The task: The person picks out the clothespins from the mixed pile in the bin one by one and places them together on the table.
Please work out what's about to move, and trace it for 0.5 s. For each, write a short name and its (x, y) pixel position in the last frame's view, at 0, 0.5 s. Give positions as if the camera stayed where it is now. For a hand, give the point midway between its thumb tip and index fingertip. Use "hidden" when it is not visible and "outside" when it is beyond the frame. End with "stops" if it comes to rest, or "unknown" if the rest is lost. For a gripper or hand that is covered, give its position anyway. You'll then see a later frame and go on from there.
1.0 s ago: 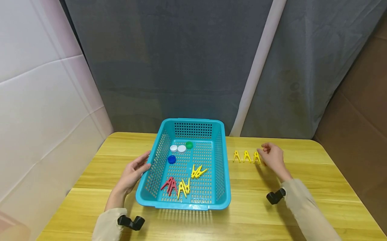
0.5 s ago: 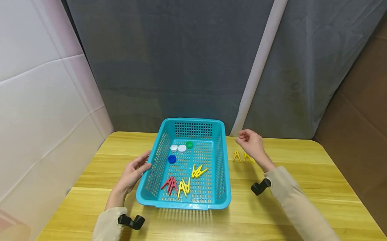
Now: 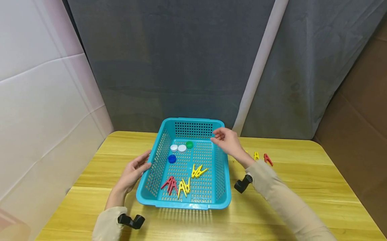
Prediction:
right hand: (203, 137) (186, 143)

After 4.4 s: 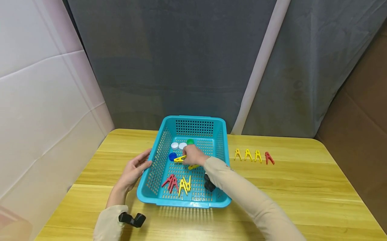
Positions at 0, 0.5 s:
yellow clothespin: (180, 159) (180, 147)
right hand: (177, 160) (175, 150)

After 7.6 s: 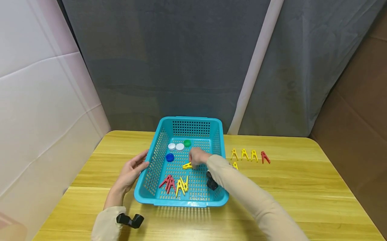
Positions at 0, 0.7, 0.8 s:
yellow clothespin: (188, 166) (179, 152) (178, 150)
right hand: (185, 164) (174, 153) (173, 151)

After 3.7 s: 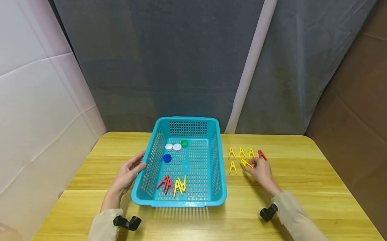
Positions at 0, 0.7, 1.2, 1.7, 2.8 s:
right hand: (238, 165) (236, 170) (234, 171) (232, 155) (185, 137)

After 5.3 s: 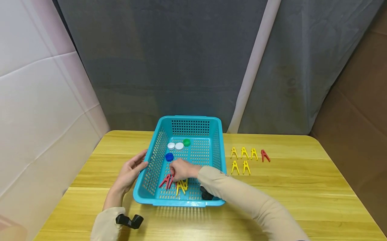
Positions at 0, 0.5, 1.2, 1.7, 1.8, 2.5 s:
red clothespin: (172, 178) (173, 174) (174, 171) (174, 168) (174, 165) (178, 151)
right hand: (167, 177) (165, 174) (169, 174) (169, 169) (168, 168) (171, 153)

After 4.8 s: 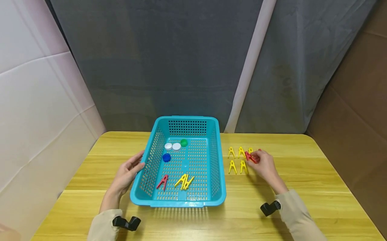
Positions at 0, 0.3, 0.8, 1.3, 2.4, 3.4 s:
red clothespin: (251, 157) (253, 161) (255, 166) (255, 167) hidden (253, 163)
right hand: (240, 158) (244, 162) (245, 167) (244, 169) (207, 142) (174, 155)

